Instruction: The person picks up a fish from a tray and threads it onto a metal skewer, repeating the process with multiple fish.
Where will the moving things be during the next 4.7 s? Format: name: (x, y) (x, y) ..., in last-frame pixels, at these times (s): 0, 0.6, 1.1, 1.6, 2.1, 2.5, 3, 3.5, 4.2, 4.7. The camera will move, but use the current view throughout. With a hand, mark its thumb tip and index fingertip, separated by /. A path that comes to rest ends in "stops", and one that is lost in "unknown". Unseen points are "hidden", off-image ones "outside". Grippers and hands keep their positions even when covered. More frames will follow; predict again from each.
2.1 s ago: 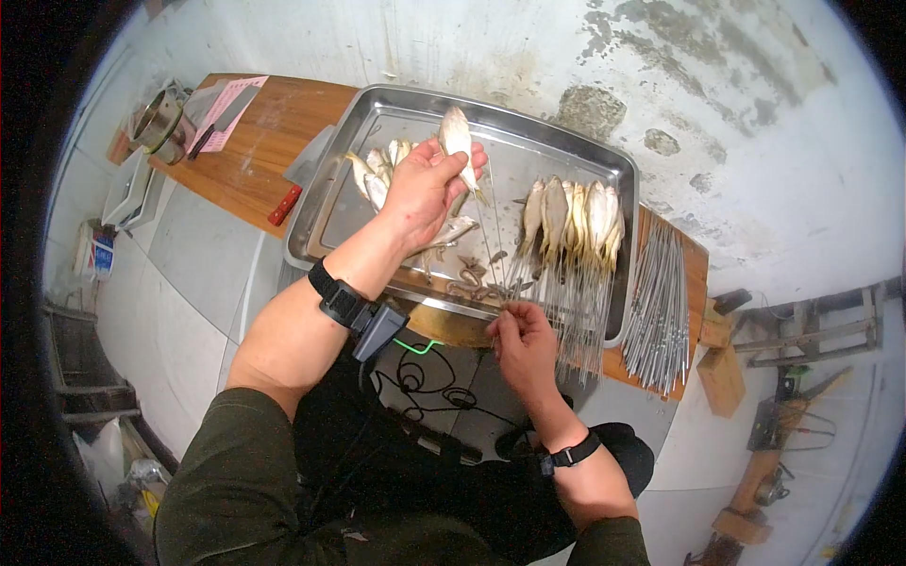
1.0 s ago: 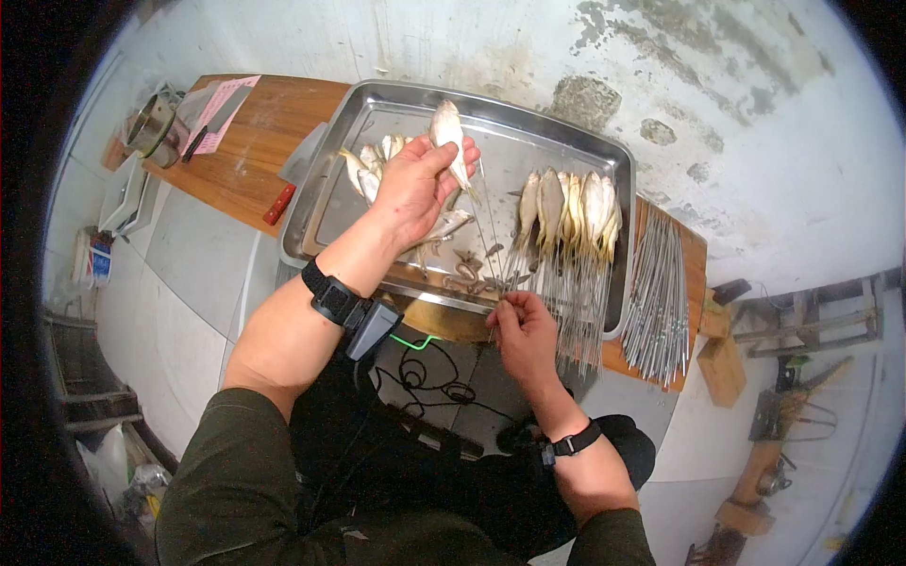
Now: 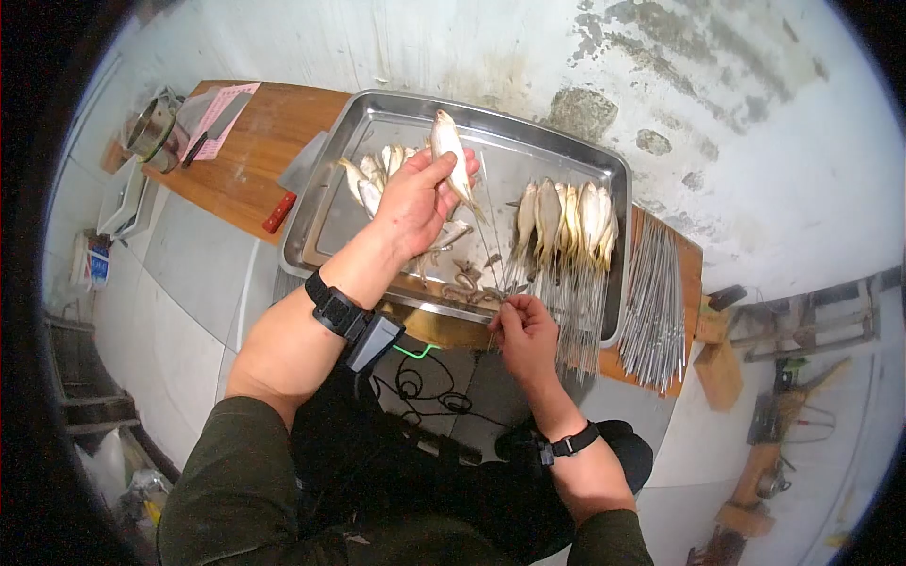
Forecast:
small silver fish: (450, 154) (452, 163) (459, 170) (460, 176) (454, 179) (456, 185) (461, 191) (466, 196) (459, 187) (457, 190)
left hand: (449, 154)/(458, 150) (449, 152)/(457, 145) (453, 156)/(463, 149) (447, 145)/(462, 149) (441, 143)/(455, 148) (442, 147)/(457, 151) (447, 155)/(464, 158) (457, 162)/(468, 166) (444, 144)/(459, 146) (444, 141)/(454, 146)

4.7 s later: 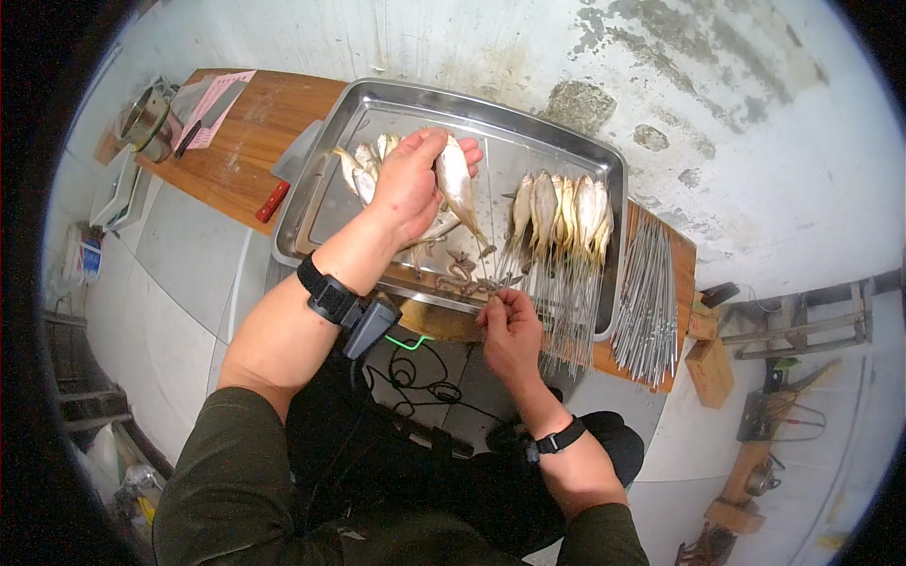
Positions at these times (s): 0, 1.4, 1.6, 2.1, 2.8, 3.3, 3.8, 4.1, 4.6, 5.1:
left hand: (442, 130)/(452, 135) (440, 135)/(453, 140) (439, 134)/(452, 140) (439, 136)/(452, 142) (438, 134)/(450, 141) (437, 131)/(450, 135) (435, 126)/(451, 133) (436, 131)/(452, 136) (442, 136)/(457, 139) (454, 141)/(470, 149)

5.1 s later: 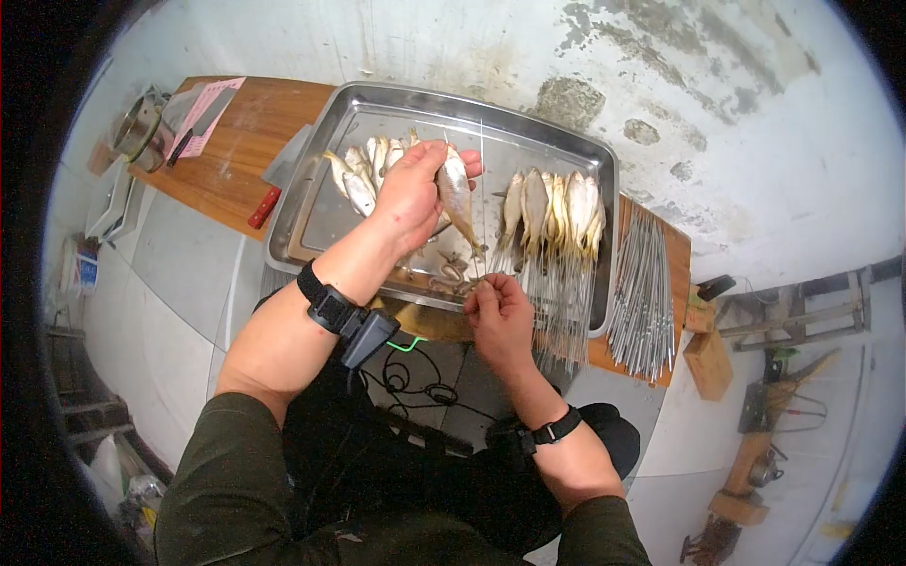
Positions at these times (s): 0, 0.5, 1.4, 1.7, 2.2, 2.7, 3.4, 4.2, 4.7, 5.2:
small silver fish: (456, 190) (463, 186) (433, 137) (431, 131) (431, 128) (428, 126) (436, 127) stops
left hand: (441, 142)/(457, 149) (432, 143)/(451, 152) (435, 150)/(445, 144) (442, 156)/(444, 136) (445, 155)/(449, 134) (444, 154)/(446, 131) (450, 169)/(451, 129) stops
right hand: (481, 284)/(476, 285) (486, 284)/(481, 283) (498, 295)/(501, 290) (495, 309)/(499, 286) (497, 311)/(497, 291) stops

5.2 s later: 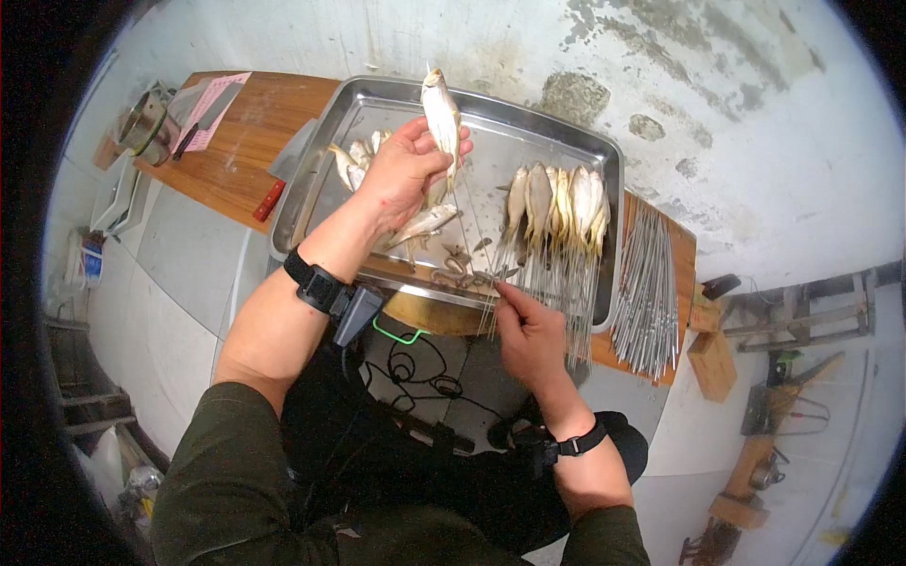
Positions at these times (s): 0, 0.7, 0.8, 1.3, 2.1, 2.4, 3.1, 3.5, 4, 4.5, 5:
small silver fish: (442, 116) (438, 117) (438, 117) (436, 117) (442, 120) (440, 123) (447, 132) (450, 140) (448, 145) stops
left hand: (454, 153)/(455, 123) (453, 153)/(453, 122) (452, 152)/(453, 122) (451, 150)/(451, 120) (454, 152)/(456, 124) (453, 147)/(459, 135) (455, 152)/(465, 149) (454, 151)/(465, 153) (446, 143)/(460, 150) (439, 133)/(453, 135) (444, 138)/(460, 140)
right hand: (503, 304)/(502, 286) (504, 302)/(502, 285) (504, 301)/(504, 284) (505, 301)/(504, 284) (497, 302)/(496, 284) (488, 301)/(489, 285) (481, 293)/(482, 277) (480, 289)/(481, 272) (483, 284)/(483, 268) (486, 281)/(486, 270) (490, 276)/(490, 264)

